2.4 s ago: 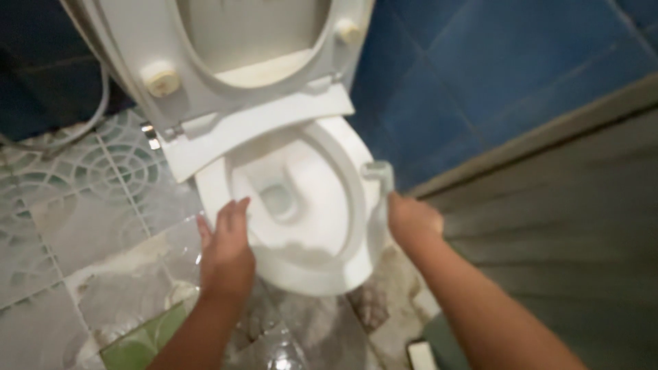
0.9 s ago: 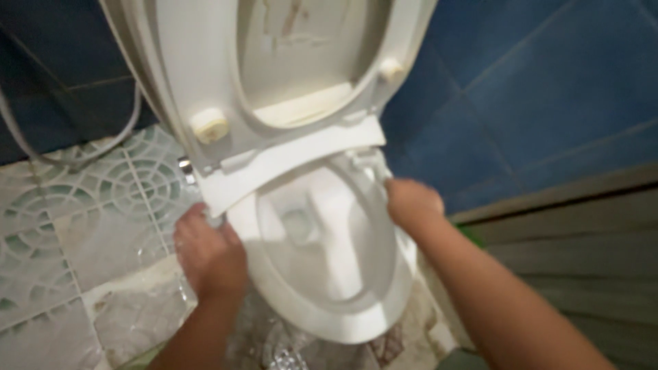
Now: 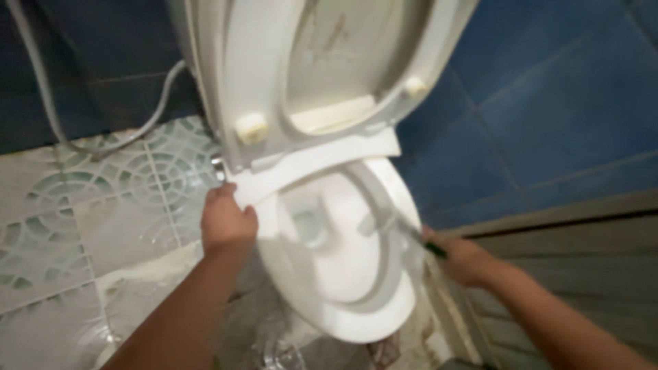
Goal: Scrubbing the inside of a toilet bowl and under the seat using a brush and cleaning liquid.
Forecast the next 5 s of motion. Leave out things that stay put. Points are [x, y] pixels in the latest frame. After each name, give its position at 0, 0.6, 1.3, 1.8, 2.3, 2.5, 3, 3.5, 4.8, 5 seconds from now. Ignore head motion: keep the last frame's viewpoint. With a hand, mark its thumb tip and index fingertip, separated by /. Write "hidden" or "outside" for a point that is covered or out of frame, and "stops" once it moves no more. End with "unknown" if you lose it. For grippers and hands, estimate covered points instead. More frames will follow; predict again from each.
toilet brush with green handle: [424, 242] [401, 173] [421, 201] [440, 217] [439, 248] [420, 203] [426, 216] [404, 192] [404, 226] [414, 262]
left hand: [248, 208]/[233, 186] [250, 212]/[238, 191] [245, 205]/[229, 187] [277, 220]/[240, 195] [281, 226]/[251, 196] [279, 230]/[247, 200] [272, 229]/[234, 202] [254, 234]/[217, 210] [242, 244]/[207, 220] [255, 246]/[233, 228]
right hand: [441, 253]/[424, 236] [417, 184]/[417, 180] [449, 222]/[437, 200] [457, 237]/[455, 222] [455, 261]/[454, 256] [433, 213]/[435, 214] [441, 226]/[436, 218] [440, 209]/[417, 189] [429, 223]/[429, 219] [430, 251]/[432, 250]

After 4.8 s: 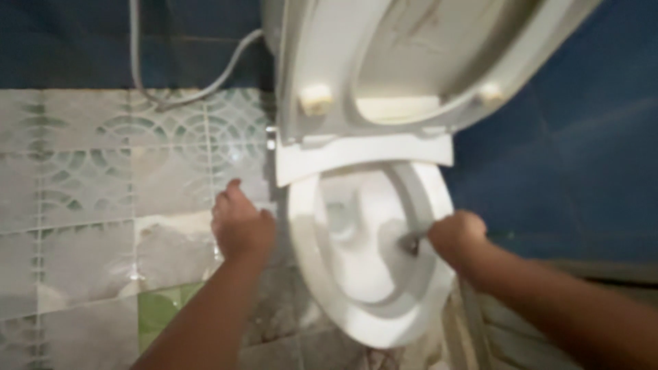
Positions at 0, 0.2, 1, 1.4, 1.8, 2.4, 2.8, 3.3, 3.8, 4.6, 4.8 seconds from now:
toilet brush with green handle: [425, 237] [426, 276] [344, 279] [337, 269] [333, 235] [406, 311] [361, 278] [380, 294] [343, 221] [344, 242] [349, 212]
left hand: [264, 212]/[238, 180] [275, 217]/[259, 195] [284, 210]/[279, 190] [286, 213]/[280, 192] [289, 211]/[279, 193] [293, 242]/[279, 220] [296, 242]/[282, 221] [299, 240]/[282, 223] [293, 238]/[280, 223] [294, 234]/[275, 221] [283, 233]/[270, 222]
right hand: [452, 241]/[452, 236] [446, 269]/[447, 269] [359, 291]/[359, 291] [352, 281]/[350, 280] [341, 247]/[342, 248] [430, 327]/[425, 318] [378, 291]/[379, 288] [401, 312]/[409, 307] [353, 232]/[359, 235] [357, 255]/[359, 254] [353, 224]/[355, 230]

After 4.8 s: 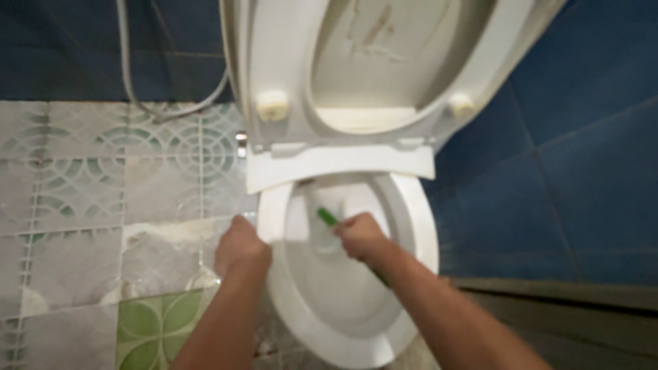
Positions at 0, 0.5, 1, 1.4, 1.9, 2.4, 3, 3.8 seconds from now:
toilet brush with green handle: [328, 218] [373, 211] [354, 197] [320, 257] [330, 297] [305, 250] [323, 229] [321, 219]
right hand: [333, 230]/[335, 237] [372, 217]/[372, 224] [358, 207]/[360, 218] [337, 271]/[326, 262] [375, 314]/[357, 291] [328, 269]/[328, 271] [338, 247]/[338, 248] [336, 231]/[336, 234]

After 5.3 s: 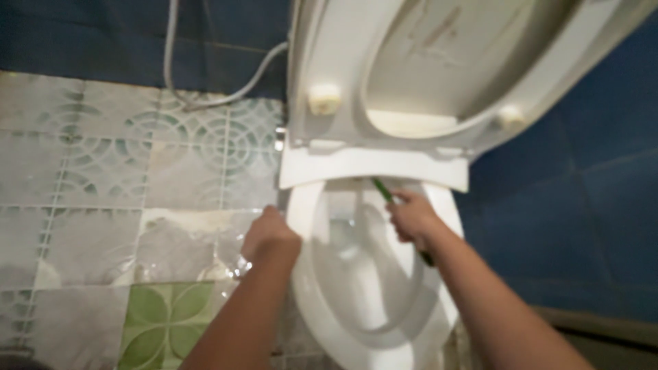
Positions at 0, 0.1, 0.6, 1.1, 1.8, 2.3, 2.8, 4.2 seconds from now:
toilet brush with green handle: [385, 192] [383, 192] [391, 186] [397, 192] [397, 195] [382, 194] [368, 189] [406, 206]
right hand: [385, 205]/[385, 195] [384, 203]/[382, 207] [414, 216]/[398, 197] [408, 207]/[400, 201] [404, 203]/[404, 213] [396, 215]/[394, 215] [378, 198]/[383, 206] [418, 216]/[407, 205]

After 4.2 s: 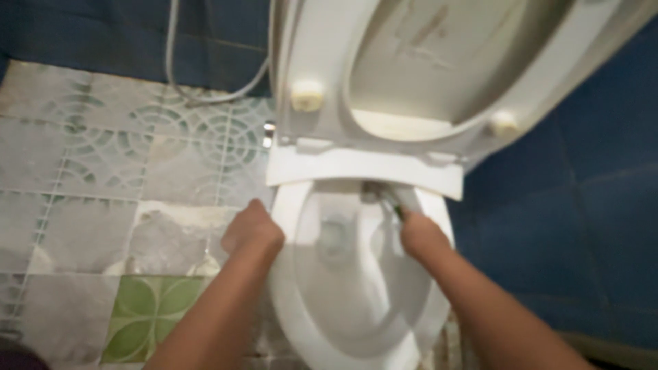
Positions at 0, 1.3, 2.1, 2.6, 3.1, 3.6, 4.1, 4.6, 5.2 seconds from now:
toilet brush with green handle: [399, 212] [394, 201] [394, 297] [410, 247] [395, 326] [383, 316] [379, 303] [385, 256] [361, 270]
left hand: [269, 229]/[258, 214] [271, 229]/[261, 216] [276, 232]/[263, 215] [273, 232]/[262, 216] [276, 236]/[262, 214] [274, 234]/[263, 215] [270, 227]/[261, 210] [278, 227]/[262, 200] [282, 226]/[263, 200]
right hand: [410, 222]/[400, 211] [408, 206]/[405, 206] [424, 308]/[415, 296] [447, 288]/[437, 267] [419, 328]/[429, 329] [409, 328]/[413, 331] [410, 309]/[408, 306] [410, 263]/[412, 263] [382, 295]/[382, 290]

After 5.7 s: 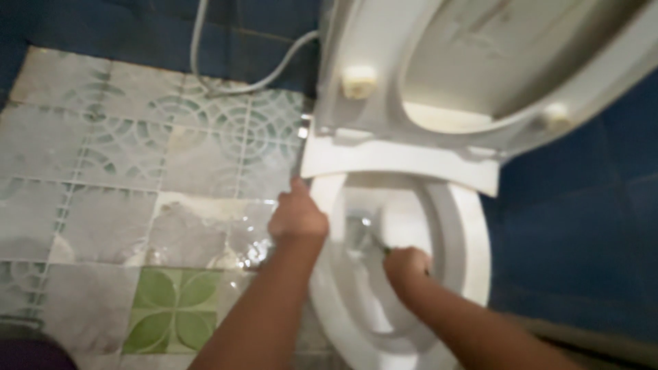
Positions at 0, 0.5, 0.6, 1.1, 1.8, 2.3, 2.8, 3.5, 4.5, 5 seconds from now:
toilet brush with green handle: [386, 251] [363, 259] [366, 244] [360, 226] [358, 236] [383, 262] [367, 248] [367, 236] [370, 223] [366, 243]
left hand: [316, 209]/[294, 180] [315, 209]/[295, 184] [315, 211]/[291, 180] [326, 213]/[297, 185] [325, 214]/[296, 183] [323, 209]/[291, 178] [329, 211]/[296, 182] [330, 211]/[297, 185] [329, 204]/[307, 175] [330, 199]/[307, 177]
right hand: [406, 273]/[406, 267] [380, 277]/[371, 277] [375, 249]/[370, 260] [366, 227]/[367, 242] [364, 259]/[364, 260] [410, 273]/[393, 264] [388, 256]/[389, 257] [396, 242]/[397, 245] [394, 228]/[396, 233] [392, 243]/[395, 246]

